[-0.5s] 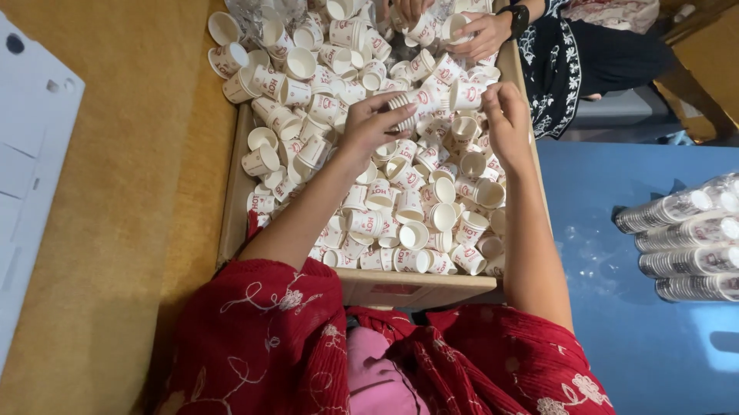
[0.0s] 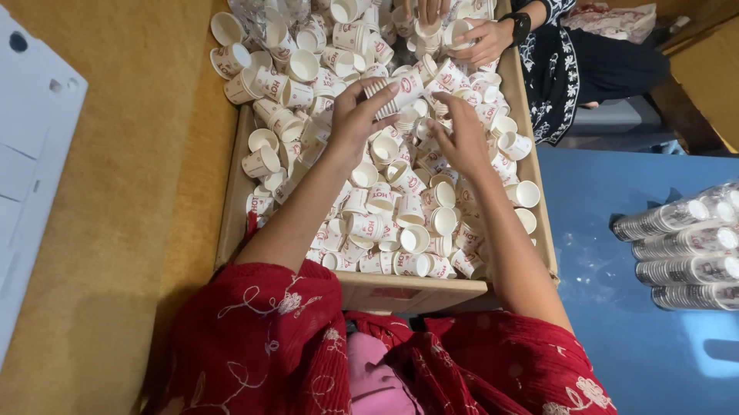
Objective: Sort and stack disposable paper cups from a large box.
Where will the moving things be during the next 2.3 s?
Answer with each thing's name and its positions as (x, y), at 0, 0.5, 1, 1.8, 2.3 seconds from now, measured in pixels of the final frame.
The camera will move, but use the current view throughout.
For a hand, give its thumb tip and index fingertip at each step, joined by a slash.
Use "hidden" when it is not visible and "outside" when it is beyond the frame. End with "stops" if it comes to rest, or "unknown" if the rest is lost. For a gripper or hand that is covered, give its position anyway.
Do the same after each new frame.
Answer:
stack of nested paper cups: (393, 92) (401, 100) (400, 99) (411, 114) (420, 131)
left hand: (393, 90)/(391, 85) (401, 95)/(394, 90) (399, 93)/(391, 86) (410, 108)/(408, 105) (419, 129)/(413, 120)
right hand: (428, 121)/(437, 95) (446, 119)/(449, 117) (465, 118)/(464, 115) (444, 139)/(454, 135) (423, 140)/(436, 104)

